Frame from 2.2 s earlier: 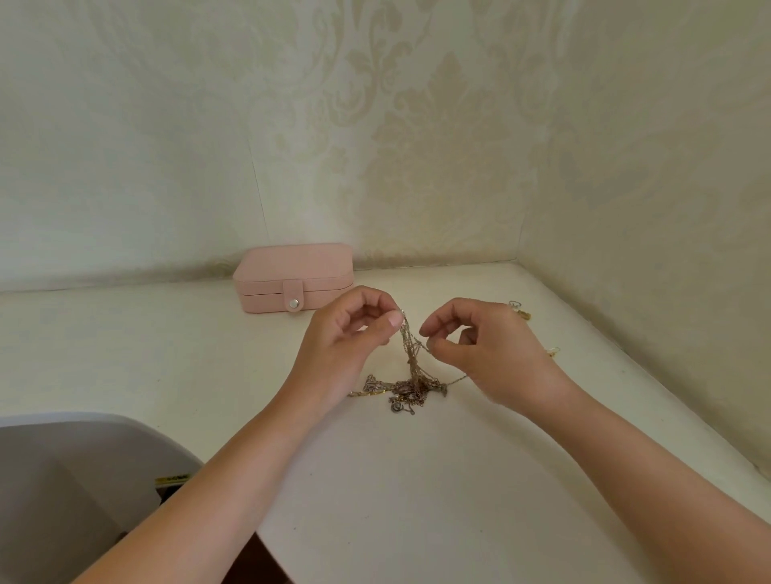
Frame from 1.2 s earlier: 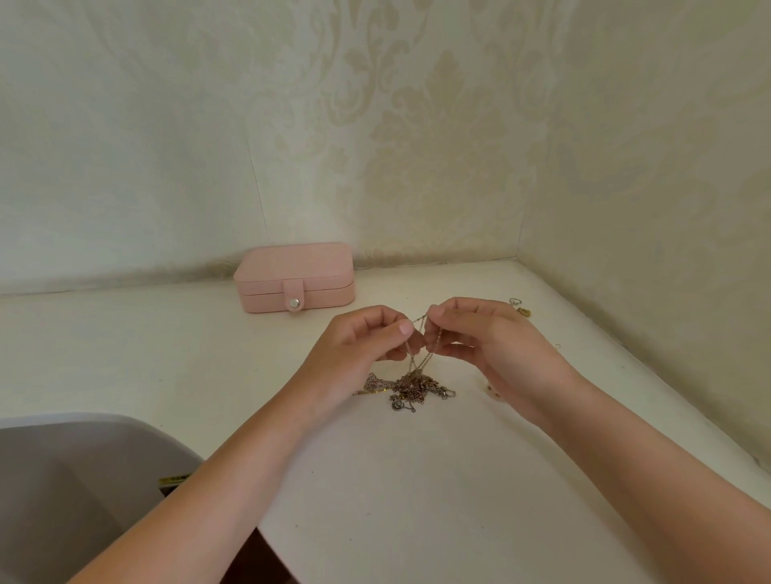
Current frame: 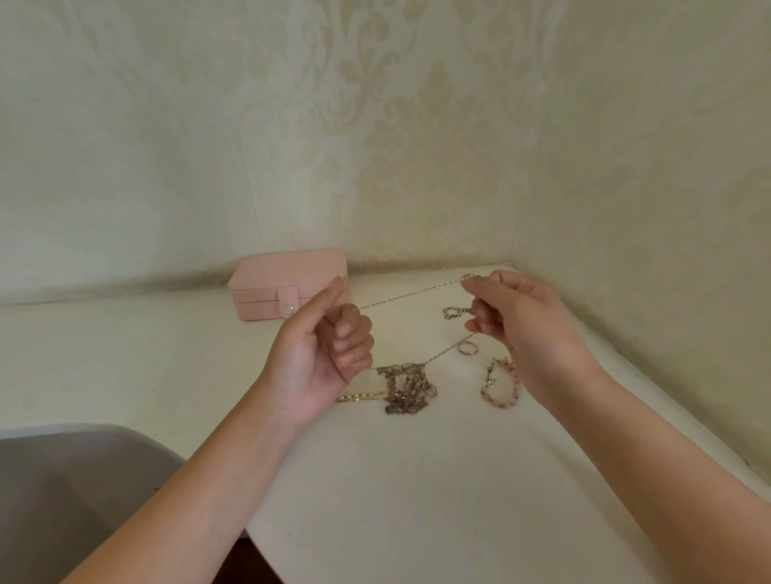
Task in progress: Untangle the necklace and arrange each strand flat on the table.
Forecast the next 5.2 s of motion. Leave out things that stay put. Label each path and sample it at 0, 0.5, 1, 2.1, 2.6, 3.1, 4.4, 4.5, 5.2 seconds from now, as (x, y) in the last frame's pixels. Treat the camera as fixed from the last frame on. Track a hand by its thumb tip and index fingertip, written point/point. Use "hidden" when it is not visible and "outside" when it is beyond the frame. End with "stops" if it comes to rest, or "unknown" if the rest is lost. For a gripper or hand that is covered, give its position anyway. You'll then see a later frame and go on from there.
tangled bunch of chain necklaces: (407, 385) (388, 406) (389, 406) (403, 411) (402, 392) (381, 377) (393, 396) (398, 401) (419, 389)
left hand: (342, 279)/(334, 337) (349, 283)/(356, 318) (369, 317)/(372, 319) (431, 382)/(433, 374) (392, 325)/(398, 344) (377, 318)/(397, 308) (361, 290)/(399, 369) (374, 305)/(390, 371) (448, 366)/(428, 391)
right hand: (463, 280)/(493, 308) (492, 271)/(539, 288) (516, 257)/(550, 275) (551, 241)/(528, 204) (530, 276)/(504, 250) (506, 282)/(481, 244) (518, 268)/(498, 229) (510, 270)/(491, 232) (546, 235)/(517, 193)

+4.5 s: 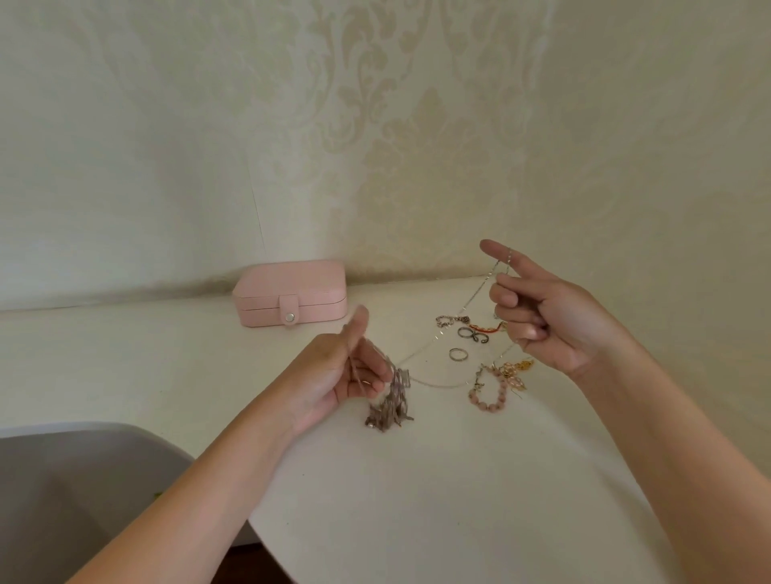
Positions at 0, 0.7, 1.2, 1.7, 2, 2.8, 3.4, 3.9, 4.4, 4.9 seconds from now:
tangled bunch of chain necklaces: (390, 402) (409, 391) (343, 336) (344, 359) (343, 367) (338, 368) (343, 358) (334, 364) (322, 357) (346, 340)
left hand: (369, 312)/(383, 373) (435, 370)/(418, 394) (358, 359)/(352, 350) (316, 366)/(335, 357) (311, 370)/(333, 371) (323, 376)/(330, 359) (308, 383)/(323, 356) (317, 384)/(318, 364) (296, 362)/(288, 356) (338, 373)/(346, 344)
right hand: (495, 281)/(478, 246) (524, 250)/(500, 212) (487, 331)/(465, 355) (461, 514)/(444, 431) (476, 546)/(454, 473) (331, 344)/(344, 344) (384, 330)/(382, 330) (370, 345)/(345, 351) (354, 350)/(328, 344) (384, 339)/(371, 319)

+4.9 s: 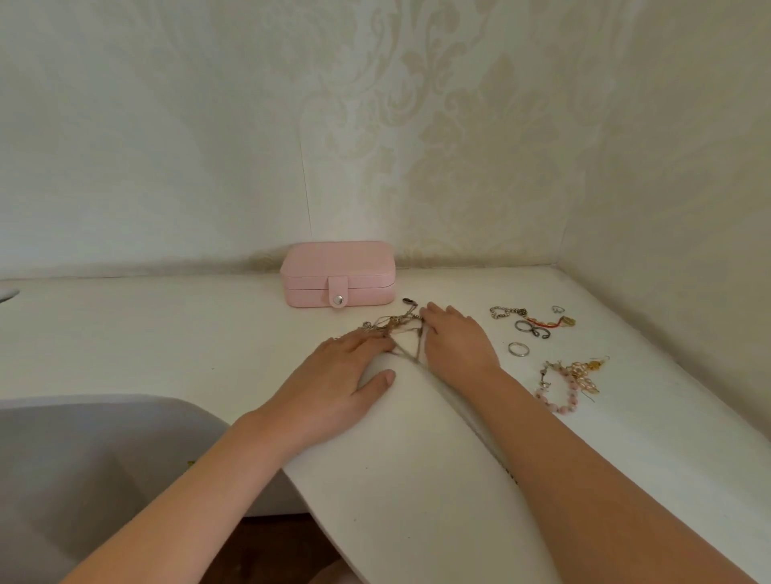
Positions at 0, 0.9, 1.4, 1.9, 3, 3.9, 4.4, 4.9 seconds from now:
tangled bunch of chain necklaces: (399, 326) (361, 333) (388, 332) (382, 336) (368, 343) (358, 354) (354, 367) (381, 360)
left hand: (395, 362)/(401, 331) (390, 383)/(395, 336) (388, 383)/(370, 368) (379, 382)/(363, 371) (346, 367)/(336, 376) (341, 377)/(307, 396) (254, 348)/(288, 329) (379, 367)/(376, 364)
right hand: (437, 328)/(421, 306) (407, 343)/(374, 336) (405, 339)/(393, 329) (381, 337)/(401, 337) (367, 393)/(378, 384) (378, 363)/(387, 371) (383, 354)/(391, 365) (394, 333)/(400, 349)

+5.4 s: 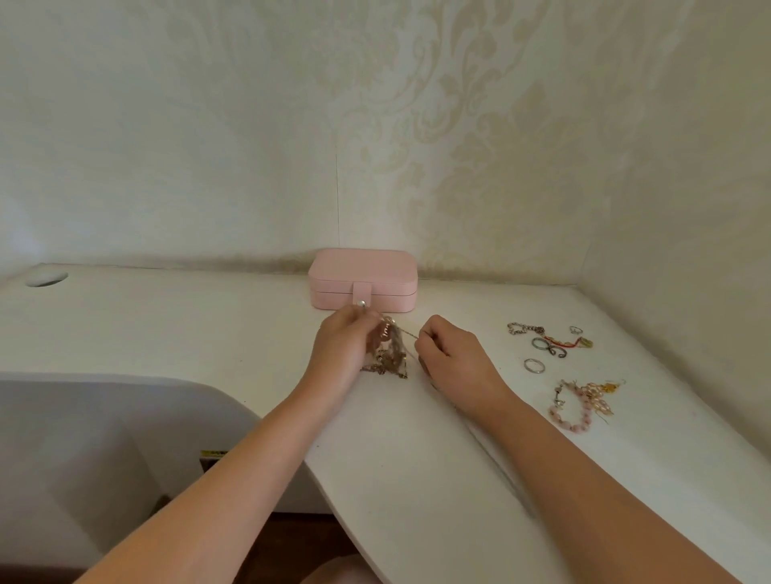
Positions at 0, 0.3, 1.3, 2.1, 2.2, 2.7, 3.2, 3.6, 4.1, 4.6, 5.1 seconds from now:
tangled bunch of chain necklaces: (387, 350) (355, 343) (409, 387) (402, 395) (399, 388) (399, 374) (397, 374) (391, 374) (392, 374) (392, 376) (405, 368)
left hand: (375, 316)/(383, 323) (348, 305)/(343, 315) (417, 342)/(406, 361) (422, 352)/(423, 364) (418, 346)/(418, 359) (420, 345)/(393, 354) (403, 357)/(389, 353) (399, 351)/(381, 351) (404, 352)/(387, 354) (413, 363)/(380, 350) (407, 359)/(411, 355)
right hand: (420, 338)/(425, 354) (433, 324)/(430, 333) (608, 411)/(601, 417) (400, 386)/(406, 385) (399, 379)/(401, 381) (410, 351)/(410, 355) (417, 339)/(420, 355) (405, 360)/(411, 357) (412, 367)/(414, 366) (419, 359)/(411, 361) (419, 354)/(409, 356)

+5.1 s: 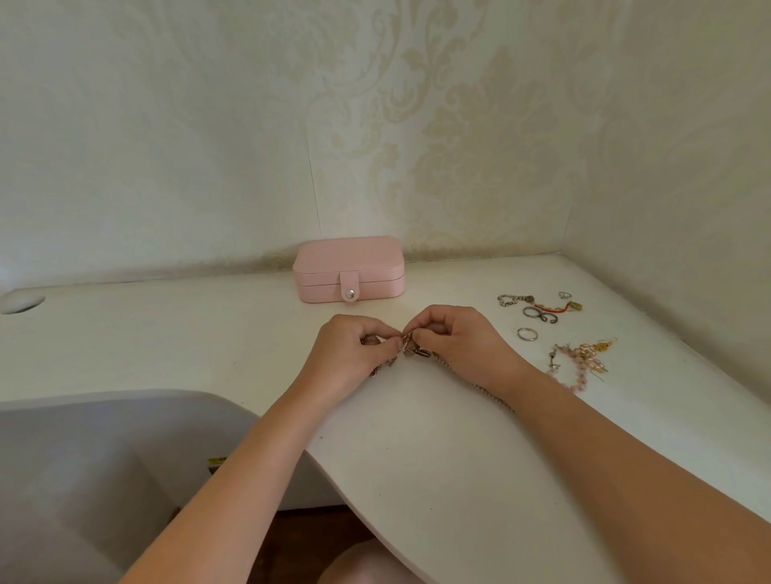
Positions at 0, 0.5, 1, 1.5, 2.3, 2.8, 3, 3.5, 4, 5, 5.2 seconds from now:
tangled bunch of chain necklaces: (400, 350) (369, 357) (361, 366) (362, 371) (362, 376) (359, 372) (360, 371) (363, 370) stops
left hand: (401, 342)/(405, 337) (385, 326)/(383, 333) (380, 327)/(374, 331) (379, 326)/(381, 333) (382, 326)/(387, 337) (378, 319)/(380, 331) (372, 317)/(367, 331) (375, 315)/(374, 329) (390, 332)/(384, 337) (381, 327)/(378, 332) (367, 316)/(374, 328)
right hand: (412, 336)/(402, 338) (414, 334)/(414, 326) (425, 320)/(428, 309) (416, 317)/(403, 319) (376, 339)/(385, 332) (390, 352)/(399, 345) (389, 363)/(398, 355) (403, 347)/(410, 339) (402, 337)/(397, 334) (395, 355)/(405, 348) (392, 347)/(409, 344)

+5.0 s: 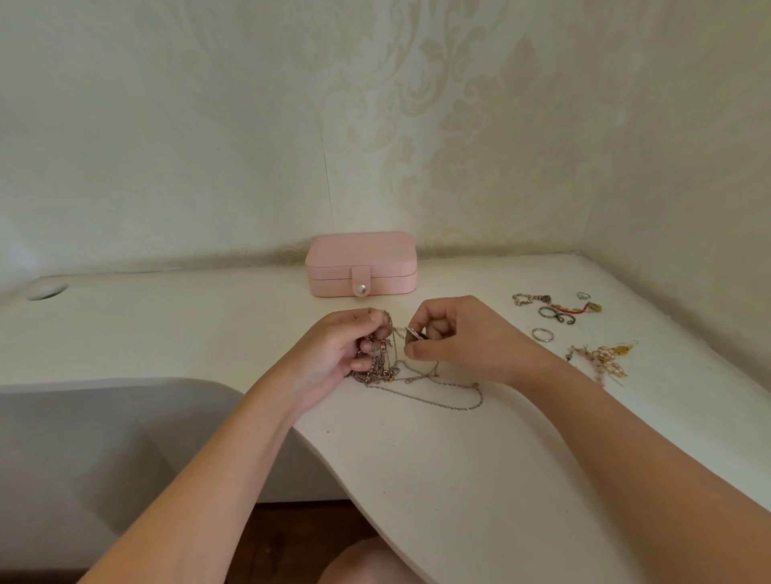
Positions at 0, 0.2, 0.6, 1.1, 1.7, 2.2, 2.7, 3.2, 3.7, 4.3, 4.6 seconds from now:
left hand: (391, 323)/(388, 328) (376, 311)/(383, 324) (375, 303)/(380, 316) (382, 305)/(381, 320) (388, 316)/(388, 333) (392, 319)/(395, 334) (392, 316)/(400, 341) (388, 317)/(389, 338) (388, 318)/(388, 342) (365, 299)/(366, 313) (337, 291)/(339, 305)
right hand: (404, 352)/(414, 345) (402, 344)/(419, 341) (408, 321)/(397, 324) (403, 299)/(399, 313) (396, 324)/(393, 333) (392, 327)/(396, 328) (397, 332)/(390, 341) (388, 337)/(398, 350) (407, 358)/(400, 362) (470, 282)/(475, 309) (518, 265)/(512, 290)

